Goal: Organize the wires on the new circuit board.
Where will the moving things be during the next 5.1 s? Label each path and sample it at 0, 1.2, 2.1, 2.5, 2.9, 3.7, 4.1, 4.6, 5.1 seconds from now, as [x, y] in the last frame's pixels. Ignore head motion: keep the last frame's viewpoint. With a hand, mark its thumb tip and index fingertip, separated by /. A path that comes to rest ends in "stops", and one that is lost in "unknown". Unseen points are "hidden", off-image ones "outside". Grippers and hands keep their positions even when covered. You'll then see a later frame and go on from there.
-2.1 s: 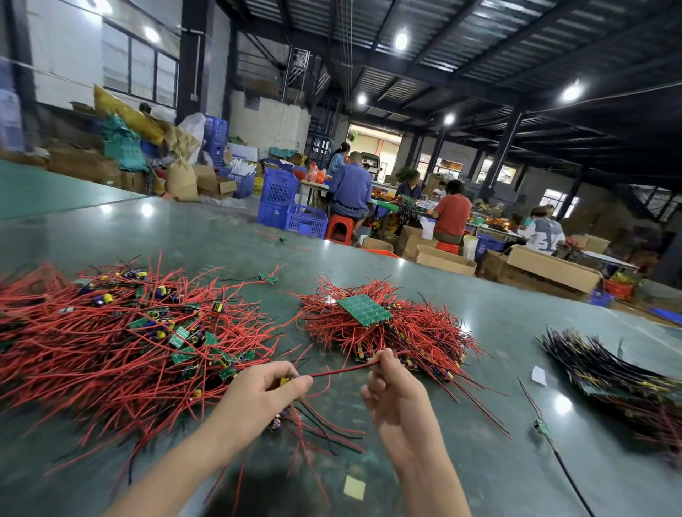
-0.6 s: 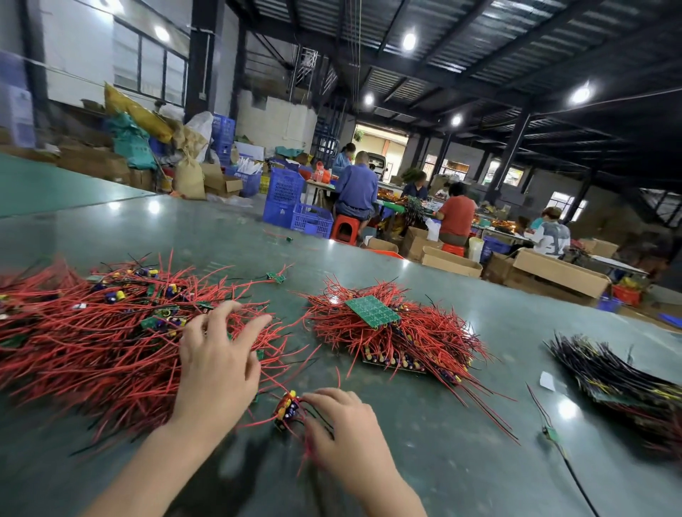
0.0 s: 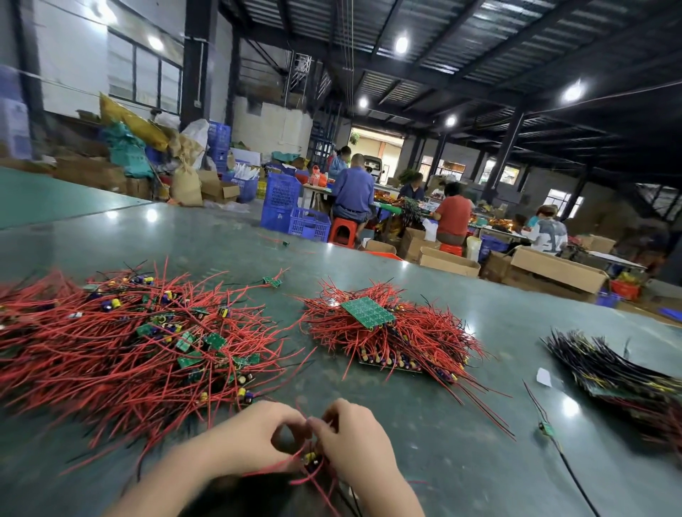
small circuit board with red and black wires: hidden [327, 386] [326, 393] [354, 369] [327, 380] [318, 382] [315, 390] [318, 390] [306, 401]
small circuit board with red and black wires: [312, 458] [310, 385] [302, 392] [312, 427] [324, 427] stops
small circuit board with red and black wires: hidden [299, 385] [294, 390] [310, 437] [329, 439] stops
left hand: [307, 459]/[312, 444] [306, 389]/[307, 383] [304, 397]/[309, 388] [310, 437]/[307, 408] [311, 384]/[324, 383] [321, 383]/[333, 389] [315, 390]/[327, 395] [333, 388]/[333, 409] [315, 401]/[319, 414]
right hand: [308, 413]/[321, 421] [316, 393]/[318, 393] [313, 393]/[310, 390] [354, 374]/[347, 344] [326, 380]/[317, 363] [321, 374]/[319, 359] [323, 374]/[320, 368] [316, 379]/[312, 369] [324, 375]/[309, 372]

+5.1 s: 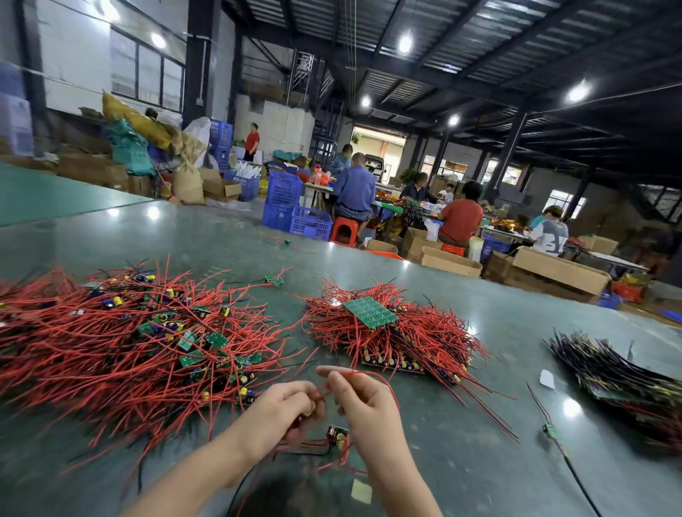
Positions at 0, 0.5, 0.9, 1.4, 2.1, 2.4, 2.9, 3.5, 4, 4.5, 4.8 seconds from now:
small circuit board with red and black wires: [309, 402] [296, 413] [300, 425] hidden hidden hidden [268, 464] [269, 465] [303, 412] [313, 395] [332, 425]
left hand: [318, 402]/[322, 415] [320, 377]/[331, 412] [321, 399]/[319, 415] [326, 398]/[333, 416] [325, 400]/[318, 417] [319, 396]/[319, 410] [311, 397]/[316, 408] [332, 392]/[331, 404] [325, 426]/[332, 403] [327, 407]/[331, 392] [344, 440]/[348, 439]
right hand: [327, 376]/[313, 373] [344, 370]/[332, 363] [343, 371]/[337, 360] [346, 371]/[346, 353] [354, 368]/[360, 357] [340, 378]/[350, 347] [328, 380]/[320, 375] [338, 376]/[332, 369] [380, 353]/[379, 347] [405, 356]/[399, 349] [401, 364]/[399, 356]

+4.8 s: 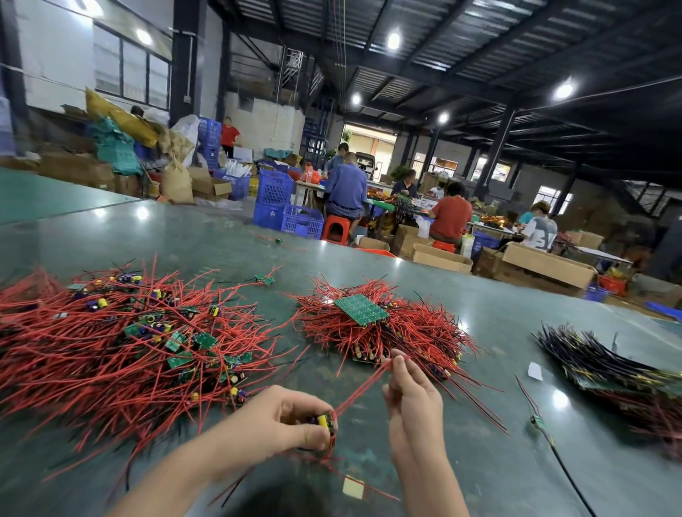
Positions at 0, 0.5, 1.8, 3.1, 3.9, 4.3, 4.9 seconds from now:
small circuit board with red and black wires: [323, 422] [302, 407] [317, 384] [314, 400] [305, 401] [301, 401] [270, 391]
left hand: [335, 437]/[339, 435] [316, 419]/[312, 420] [317, 413]/[316, 383] [323, 414]/[322, 405] [319, 395]/[314, 401] [309, 384]/[316, 406] [302, 379]/[292, 411]
right hand: [391, 360]/[389, 352] [380, 364]/[375, 357] [328, 368]/[310, 367] [320, 376]/[316, 371] [312, 377]/[310, 380] stops

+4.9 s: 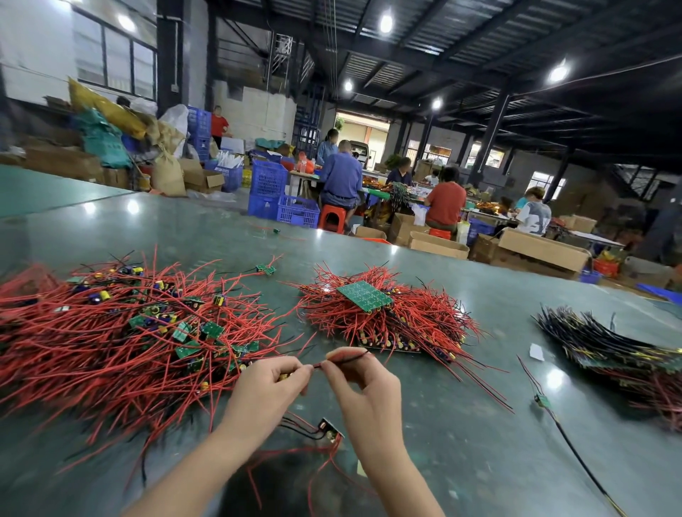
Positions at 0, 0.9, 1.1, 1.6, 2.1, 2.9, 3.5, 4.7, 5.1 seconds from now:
small circuit board with red and black wires: [282, 376] [283, 374] [285, 379] [284, 378] [282, 376] [281, 376] [282, 377] [213, 306] [173, 286]
small circuit board with red and black wires: [325, 426] [325, 426] [325, 426] [325, 426] [325, 426] [325, 426] [325, 426] [325, 426] [311, 436]
small circuit board with red and black wires: [332, 434] [332, 434] [332, 434] [332, 434] [332, 434] [332, 434] [332, 434] [332, 434] [315, 447]
left hand: [313, 364]/[306, 395] [315, 359]/[316, 379] [310, 360]/[304, 382] [311, 360]/[302, 385] [313, 360]/[304, 389] [312, 361]/[303, 393] [312, 362]/[302, 390] [213, 318]/[206, 300] [170, 297]/[167, 272]
right hand: [320, 365]/[323, 364] [339, 356]/[334, 354] [344, 355]/[340, 353] [347, 352]/[344, 351] [358, 345]/[354, 342] [372, 342]/[368, 338] [382, 339]/[375, 337] [285, 426]/[291, 400] [314, 423]/[307, 422]

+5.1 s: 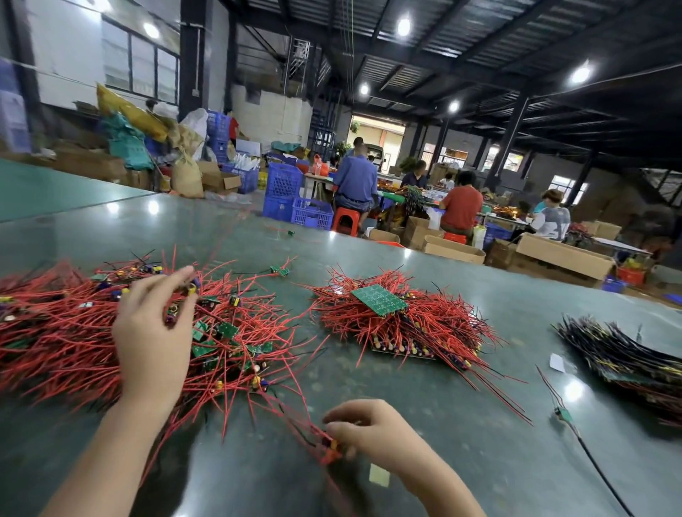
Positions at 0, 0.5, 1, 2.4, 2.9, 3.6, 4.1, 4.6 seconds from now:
small circuit board with red and black wires: [328, 442] [363, 380] [351, 384] [391, 360] [356, 387] [341, 407] [357, 399] hidden
small circuit board with red and black wires: [331, 453] [348, 380] [337, 383] [320, 420] stops
left hand: [189, 296]/[186, 271] [298, 342]/[306, 339] [334, 393]/[329, 379] [325, 407]/[328, 406] [353, 396]/[349, 387] [334, 422]/[356, 404] [351, 386]/[363, 407] [346, 379]/[346, 403]
right hand: [327, 427]/[319, 425] [362, 379]/[352, 366] [336, 399]/[336, 383] [382, 364]/[378, 357] [351, 378]/[346, 372] [333, 394]/[336, 388] [356, 376]/[353, 378] [352, 378]/[347, 375]

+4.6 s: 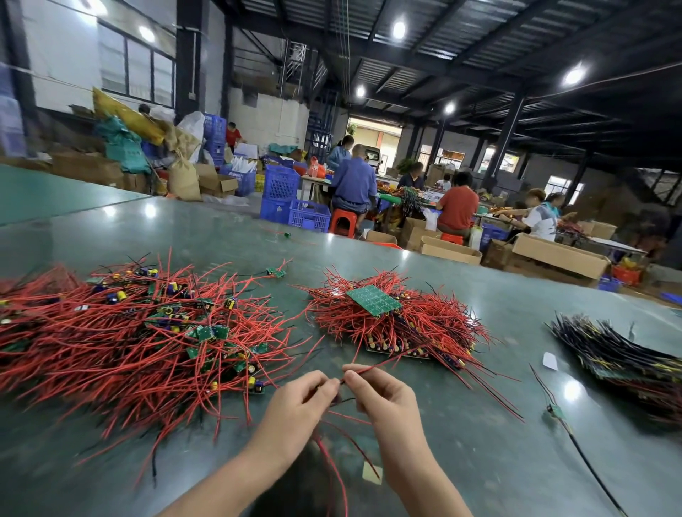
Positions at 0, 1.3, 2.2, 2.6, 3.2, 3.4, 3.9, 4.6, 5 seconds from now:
small circuit board with red and black wires: hidden hidden [304, 386] [303, 387] [298, 394] [297, 395] [295, 399] [288, 336] [341, 377]
left hand: [338, 378]/[338, 402] [331, 373]/[328, 405] [321, 371]/[310, 398] [327, 375]/[319, 403] [324, 382]/[320, 409] [322, 382]/[315, 407] [318, 389]/[304, 404] [291, 348]/[301, 326] [352, 397]/[343, 368]
right hand: [344, 377]/[339, 375] [351, 370]/[341, 373] [381, 361]/[369, 359] [389, 359]/[379, 358] [399, 357]/[387, 358] [399, 360]/[387, 360] [396, 361]/[383, 365] [407, 353]/[379, 355] [349, 367]/[326, 375]

